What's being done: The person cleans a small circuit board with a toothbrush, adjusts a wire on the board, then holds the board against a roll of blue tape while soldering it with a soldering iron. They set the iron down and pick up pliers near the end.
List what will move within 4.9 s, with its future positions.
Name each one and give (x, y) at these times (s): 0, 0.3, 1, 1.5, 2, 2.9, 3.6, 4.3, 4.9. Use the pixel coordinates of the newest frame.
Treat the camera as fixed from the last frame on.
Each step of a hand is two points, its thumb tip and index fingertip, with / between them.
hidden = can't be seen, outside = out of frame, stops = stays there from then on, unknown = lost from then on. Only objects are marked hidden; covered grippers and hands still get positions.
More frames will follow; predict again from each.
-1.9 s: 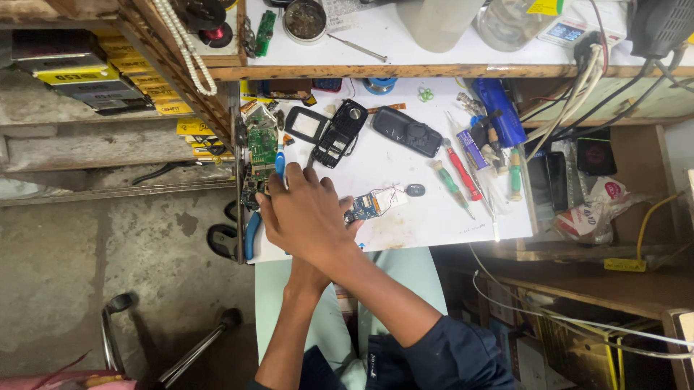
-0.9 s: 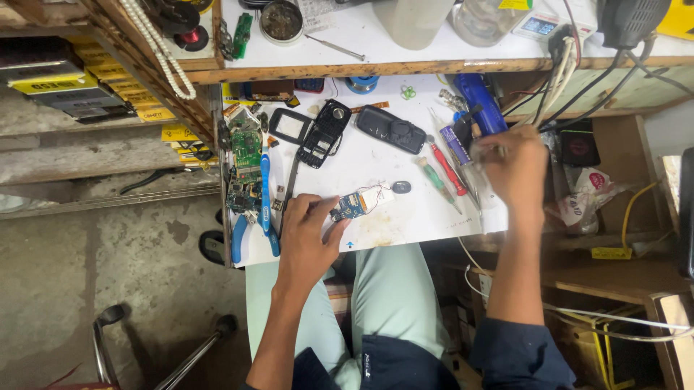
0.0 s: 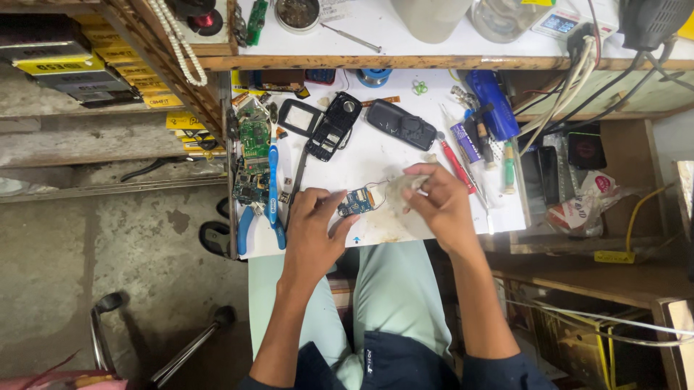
small blue circuit board with wired speaker: (359, 202) (358, 202) (352, 203) (358, 202) (351, 205) (362, 216) (352, 210) stops
small crumpled grey rag: (406, 192) (372, 192) hidden hidden hidden hidden hidden hidden hidden
left hand: (355, 219)/(344, 193) (353, 217)/(343, 193) (352, 217)/(345, 194) (353, 217)/(343, 195) (354, 217)/(345, 194) (347, 219)/(344, 200) (349, 221)/(342, 180) (349, 223)/(331, 182) (348, 222)/(334, 182)
right hand: (406, 194)/(409, 171) (380, 208)/(368, 196) (367, 194)/(359, 183) (379, 229)/(374, 226) (364, 201)/(354, 191) (368, 205)/(358, 198) (363, 211)/(353, 202) (359, 198)/(350, 197) (367, 192)/(356, 185)

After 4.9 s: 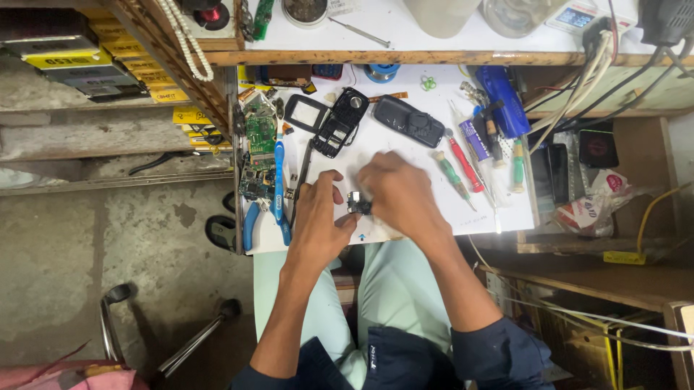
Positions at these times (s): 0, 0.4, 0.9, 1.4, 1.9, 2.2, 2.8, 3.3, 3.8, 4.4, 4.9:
small crumpled grey rag: hidden (365, 224) (362, 226) (368, 220) (375, 213) (392, 221) (378, 216) (401, 204) (383, 214) (377, 223) (373, 221)
left hand: (353, 219)/(340, 179) (354, 225)/(360, 190) stops
right hand: (373, 189)/(362, 182) (371, 211)/(366, 202) (376, 227)/(370, 220) (388, 228)/(374, 222) (389, 210)/(378, 197) (409, 215)/(398, 206) (391, 200)/(379, 189) (416, 201)/(398, 186) (399, 223)/(385, 206) (394, 221)/(376, 209) (391, 232)/(375, 222)

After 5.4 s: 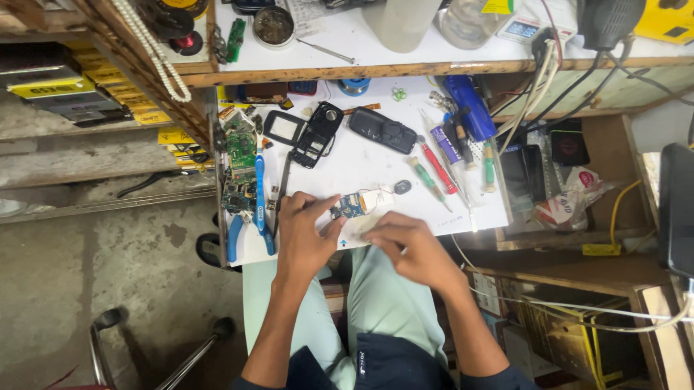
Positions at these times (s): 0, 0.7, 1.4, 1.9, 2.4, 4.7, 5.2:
small crumpled grey rag: (365, 227) (474, 152) (459, 135) (449, 109) stops
right hand: (382, 243)/(369, 237) (470, 140)/(478, 125) (458, 135)/(460, 126) (463, 145)/(470, 144) (434, 248)/(435, 252) unknown

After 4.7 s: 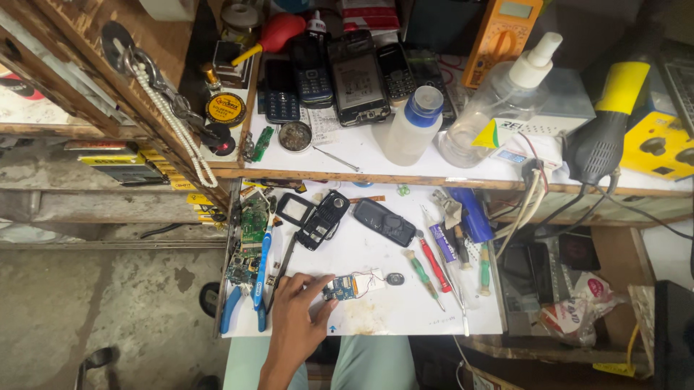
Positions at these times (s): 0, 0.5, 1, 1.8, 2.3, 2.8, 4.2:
yellow soldering iron: hidden hidden outside (465, 297) (435, 321) (407, 342) (446, 335)
left hand: (333, 304)/(330, 278) (333, 300)/(333, 274) (336, 296)/(334, 271) (333, 298)/(330, 269) (403, 354)/(400, 323) (415, 351)/(417, 341) (365, 211)/(353, 188)

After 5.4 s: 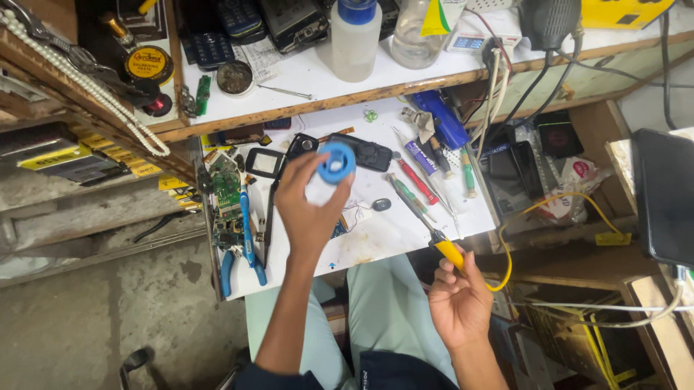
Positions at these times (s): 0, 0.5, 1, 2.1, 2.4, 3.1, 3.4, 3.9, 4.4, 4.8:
yellow soldering iron: (447, 248) (455, 266) (460, 278) (443, 289) (445, 288) (442, 285) (442, 285) (449, 283) (441, 286) (440, 287)
blue spool of solder wire: (336, 163) (341, 246) stops
left hand: (347, 179)/(328, 156) (351, 263)/(336, 239) (355, 264)/(338, 245) (347, 258)/(335, 244) stops
right hand: (474, 256)/(458, 249) (483, 276)/(469, 267) (494, 296)/(477, 279) (479, 304)/(463, 290) (480, 300)/(464, 287) (478, 296)/(459, 286) (479, 295)/(460, 284) (485, 295)/(467, 283) (479, 298)/(462, 287) (478, 296)/(459, 287)

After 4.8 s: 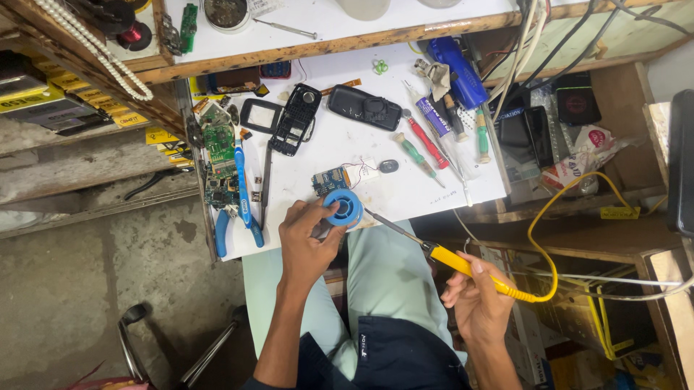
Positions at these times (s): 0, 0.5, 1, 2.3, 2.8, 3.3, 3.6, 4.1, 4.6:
yellow soldering iron: (441, 255) (447, 255) (436, 264) (431, 264) (430, 261) stops
left hand: (346, 225)/(335, 207) (347, 224)/(335, 206) (349, 212)/(332, 200) stops
right hand: (480, 265)/(461, 255) (483, 269)/(466, 256) (459, 288)/(452, 266) (450, 288)/(445, 267) (450, 285)/(444, 263) stops

